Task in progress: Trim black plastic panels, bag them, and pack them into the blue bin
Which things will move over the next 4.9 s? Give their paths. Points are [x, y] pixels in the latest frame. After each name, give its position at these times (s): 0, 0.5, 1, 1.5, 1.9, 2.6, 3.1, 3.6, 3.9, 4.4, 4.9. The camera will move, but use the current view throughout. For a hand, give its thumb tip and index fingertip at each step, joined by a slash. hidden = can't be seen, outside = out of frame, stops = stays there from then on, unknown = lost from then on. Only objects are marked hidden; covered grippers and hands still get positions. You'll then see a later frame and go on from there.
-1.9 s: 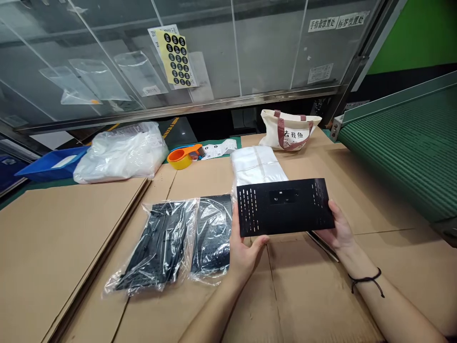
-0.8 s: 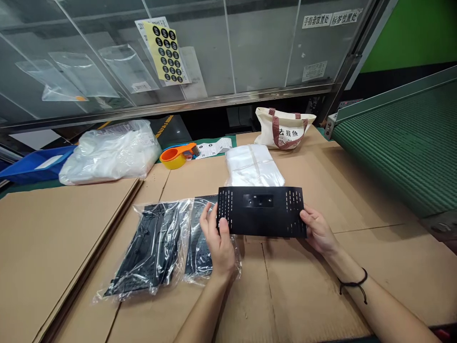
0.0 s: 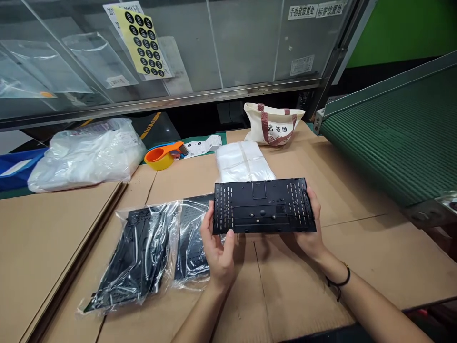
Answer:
black plastic panel: [263, 206] [263, 208] [296, 163] [291, 169] [288, 171] [284, 178] [272, 189] [290, 177] [292, 211] [287, 241] [282, 245]
clear plastic bag: hidden hidden hidden hidden hidden hidden hidden [229, 176] [232, 208] [240, 215] [237, 218]
left hand: [231, 228]/[212, 208] [229, 229]/[208, 208] [241, 216]/[244, 202] [239, 184]/[243, 188] [239, 181]/[242, 187] [243, 177]/[239, 181] [242, 163]/[241, 167] [223, 165]/[213, 174] [240, 189]/[232, 206] [248, 201]/[251, 194] [244, 205]/[242, 190]
right hand: [287, 216]/[312, 189] [290, 211]/[296, 189] [307, 191]/[304, 187] [304, 194]/[301, 188] [305, 195]/[302, 188] [305, 202]/[300, 198] [292, 206]/[290, 207] [311, 191]/[305, 191] [337, 220]/[325, 214] [319, 263]/[312, 250] [295, 279]/[295, 266]

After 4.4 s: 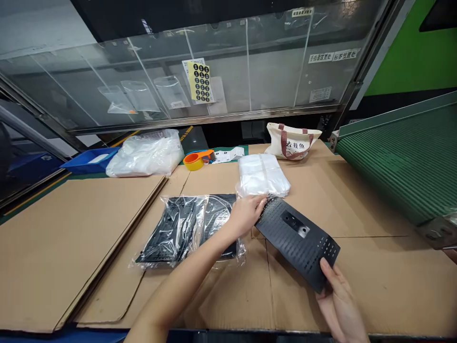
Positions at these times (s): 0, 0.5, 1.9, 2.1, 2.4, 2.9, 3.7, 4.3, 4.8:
black plastic panel: [296, 239] [292, 238] [303, 209] [298, 217] [252, 220] [259, 217] [245, 229] [163, 196] [174, 228]
clear plastic bag: [256, 212] [255, 213] [306, 210] [306, 216] [259, 219] [263, 220] [250, 234] [167, 191] [176, 229]
left hand: [263, 200]/[266, 196] [260, 203]/[259, 192] [281, 260]/[281, 231] [269, 263]/[273, 246] [262, 270]/[261, 253] [255, 284]/[258, 301] [220, 268]/[235, 244] [151, 213]/[151, 208] [166, 215]/[161, 221]
right hand: [322, 258]/[318, 251] [299, 266]/[300, 260] unknown

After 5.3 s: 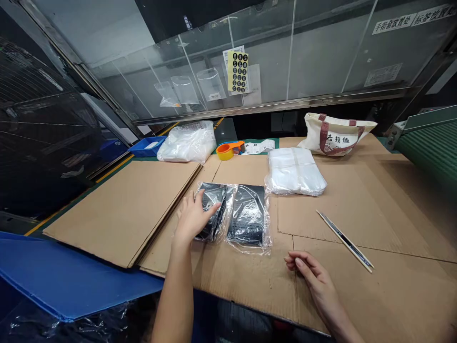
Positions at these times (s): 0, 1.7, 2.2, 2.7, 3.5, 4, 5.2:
black plastic panel: hidden hidden hidden hidden [302, 264] [307, 255] [322, 217]
left hand: [216, 202]/[203, 191] [341, 256]/[358, 254] [354, 263]/[362, 258] [372, 273]/[371, 245] [249, 234]/[260, 243] [271, 226]/[260, 227] [274, 233]/[268, 193]

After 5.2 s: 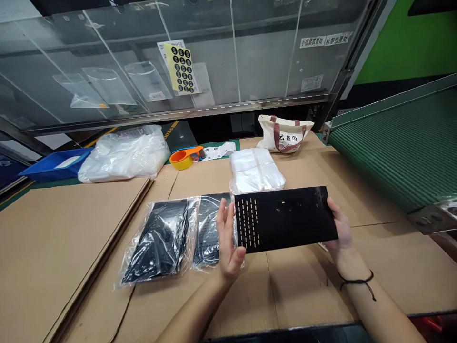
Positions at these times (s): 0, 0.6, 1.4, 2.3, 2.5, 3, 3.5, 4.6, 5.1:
black plastic panel: [286, 219] [285, 217] [267, 216] [267, 218] [280, 209] [307, 182] [301, 186] [286, 196] [293, 194]
left hand: [242, 252]/[231, 205] [259, 248]/[235, 207] [232, 226]/[225, 202] [238, 243]/[217, 210] [229, 228]/[215, 203] [257, 186]/[269, 170] [256, 179]/[252, 184] [254, 175]/[252, 177] [250, 173]/[248, 172]
right hand: [325, 198]/[311, 203] [328, 204]/[305, 205] [293, 220]/[293, 204] [295, 218]/[289, 211] [299, 218]/[297, 215] [317, 204]/[314, 201] [312, 208]/[308, 203] [302, 215]/[302, 221] [307, 210]/[304, 211]

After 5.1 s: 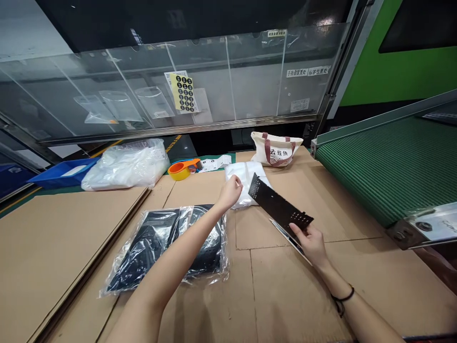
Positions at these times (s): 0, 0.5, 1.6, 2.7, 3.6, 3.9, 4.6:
black plastic panel: [279, 207] [279, 250] [266, 256] [240, 228] [195, 241] stops
clear plastic bag: [241, 188] [239, 213] [248, 229] [242, 228] [195, 244] stops
left hand: [241, 186]/[238, 185] [246, 200]/[251, 206] [248, 217]/[251, 210] [241, 277]/[232, 248] [169, 283]/[176, 285] [171, 282]/[179, 280] [172, 286]/[174, 280]
right hand: [291, 223]/[290, 224] [305, 262]/[301, 258] [280, 286]/[278, 284] [245, 268]/[240, 249] [186, 282]/[183, 279] [206, 268]/[195, 257] [214, 267]/[211, 275]

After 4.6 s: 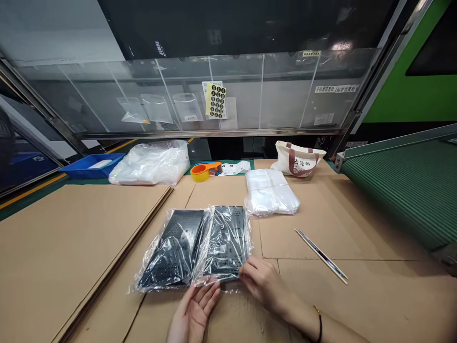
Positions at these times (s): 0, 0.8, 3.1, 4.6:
black plastic panel: hidden hidden [363, 201] [285, 291]
silver utility knife: [321, 255] [321, 255] [321, 255] [301, 236]
left hand: [200, 287]/[204, 281] [304, 290]/[307, 297] [285, 238]/[296, 241] [284, 244]/[288, 253]
right hand: [244, 271]/[242, 280] [297, 255]/[286, 246] [373, 219]/[365, 216] [311, 241]/[296, 231]

